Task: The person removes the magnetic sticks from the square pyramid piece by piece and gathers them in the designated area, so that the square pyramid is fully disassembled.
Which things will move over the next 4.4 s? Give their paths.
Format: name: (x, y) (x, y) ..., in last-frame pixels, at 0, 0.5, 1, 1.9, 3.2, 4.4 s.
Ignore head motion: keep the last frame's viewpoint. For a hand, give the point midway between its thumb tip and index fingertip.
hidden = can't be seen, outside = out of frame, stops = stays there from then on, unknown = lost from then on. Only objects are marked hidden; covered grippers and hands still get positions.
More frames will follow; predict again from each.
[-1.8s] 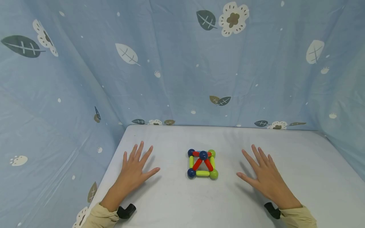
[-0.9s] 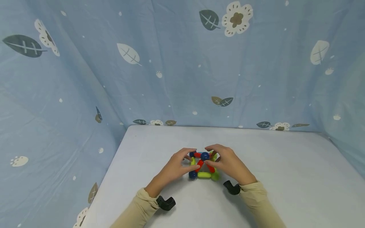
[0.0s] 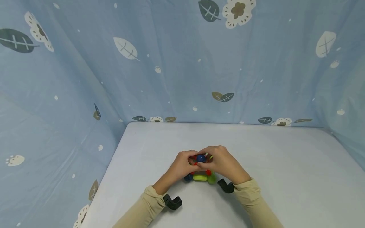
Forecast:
dark blue magnetic ball: (201, 159) (202, 159) (203, 154) (217, 140) stops
left hand: (203, 163) (203, 163) (204, 166) (204, 165) (204, 164) (194, 160)
right hand: (197, 162) (198, 162) (199, 158) (215, 140) (217, 137) (209, 159)

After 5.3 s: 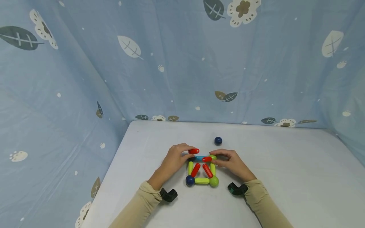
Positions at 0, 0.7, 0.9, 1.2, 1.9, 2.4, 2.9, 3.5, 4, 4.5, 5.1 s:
red magnetic stick: (194, 151) (168, 148) stops
red magnetic stick: (196, 170) (196, 170) (196, 170) (196, 170) (196, 170) (196, 170) (197, 171) (199, 170) (178, 160) (159, 155) (159, 155)
left hand: (193, 154) (166, 151) (165, 152) (165, 152) (181, 162) (195, 176) (196, 177) (198, 175) (176, 164) (156, 158) (156, 158)

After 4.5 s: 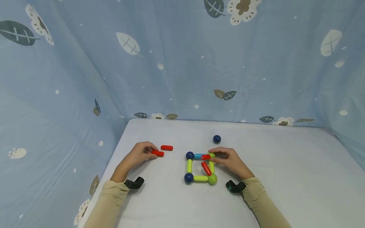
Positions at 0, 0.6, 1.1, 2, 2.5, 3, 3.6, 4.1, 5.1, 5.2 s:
red magnetic stick: (206, 157) (206, 157) (206, 157) (206, 157) (206, 158) (205, 156) (205, 155) (204, 149) (173, 149) (170, 151)
left hand: (155, 156) (155, 156) (157, 153) (204, 161) (206, 160) (206, 159) (207, 157) (205, 151) (175, 154) (172, 155)

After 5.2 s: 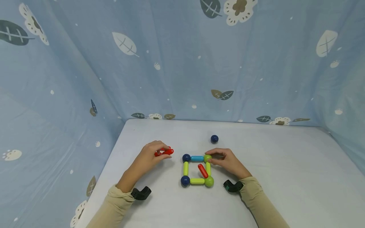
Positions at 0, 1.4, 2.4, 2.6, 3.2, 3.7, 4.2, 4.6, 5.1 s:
red magnetic stick: (168, 151) (160, 161) stops
red magnetic stick: (203, 171) (203, 171) (203, 171) (203, 171) (203, 171) (201, 173) (185, 157) (165, 161) (152, 167)
left hand: (170, 156) (161, 164) (196, 169) (203, 171) (205, 175) (202, 176) (184, 161) (164, 164) (151, 170)
right hand: (206, 159) (206, 159) (206, 158) (208, 159) (205, 180) stops

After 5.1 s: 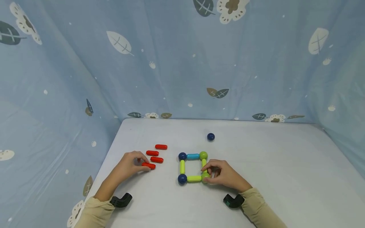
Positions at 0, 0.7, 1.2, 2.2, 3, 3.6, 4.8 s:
lime green magnetic stick: (182, 167) (182, 167) (182, 167) (197, 174) (196, 171) (196, 172) (174, 152)
lime green magnetic stick: (194, 179) (194, 179) (194, 179) (185, 189) (186, 196) stops
lime green magnetic stick: (204, 165) (204, 165) (204, 165) (198, 201) (202, 205) stops
light blue magnetic stick: (193, 156) (193, 156) (193, 156) (210, 186) stops
dark blue magnetic ball: (182, 179) (182, 179) (182, 179) (187, 174) (183, 183) stops
dark blue magnetic ball: (182, 156) (182, 156) (182, 156) (208, 172) stops
lime green magnetic ball: (206, 177) (206, 177) (206, 177) (186, 203) (190, 211) stops
lime green magnetic ball: (204, 155) (204, 155) (204, 155) (211, 200) stops
left hand: (147, 169) (147, 169) (179, 176) (197, 178) (196, 174) (196, 175) (172, 154)
right hand: (202, 178) (202, 176) (204, 161) (203, 174) stops

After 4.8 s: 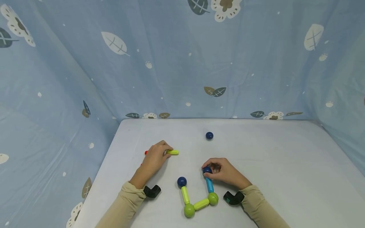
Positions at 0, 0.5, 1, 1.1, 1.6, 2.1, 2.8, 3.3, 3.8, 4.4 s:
lime green magnetic stick: (185, 195) (185, 195) (187, 193) (183, 186) (192, 176) (194, 177) (193, 179) (193, 179) (194, 178) (189, 170)
lime green magnetic stick: (201, 204) (201, 204) (201, 203) (192, 202) (186, 193) (186, 195) (186, 195) (186, 195) (187, 194) (194, 185)
light blue magnetic stick: (210, 185) (210, 185) (210, 185) (206, 190) (203, 198) (202, 199) (202, 199) (202, 199) (202, 200) (205, 199)
dark blue magnetic ball: (182, 182) (182, 182) (186, 178) (187, 173) (203, 172) (204, 173) (219, 142) (217, 138) (217, 138) hidden
dark blue magnetic ball: (207, 171) (207, 170) (207, 170) (206, 178) (212, 189) (212, 191) (212, 191) (212, 191) (212, 193) (218, 201)
lime green magnetic ball: (189, 210) (189, 210) (188, 208) (179, 199) hidden hidden hidden hidden hidden (197, 173)
lime green magnetic ball: (213, 199) (213, 199) (213, 199) (205, 205) (192, 207) (191, 208) (191, 208) (191, 208) (190, 207) (192, 199)
left hand: (170, 154) (176, 169) (184, 188) (184, 182) (193, 178) (194, 182) (193, 184) (192, 184) (194, 182) (190, 174)
right hand: (202, 174) (202, 173) (202, 173) (203, 175) (202, 173) (202, 176) (217, 144) (216, 139) (217, 138) (213, 143)

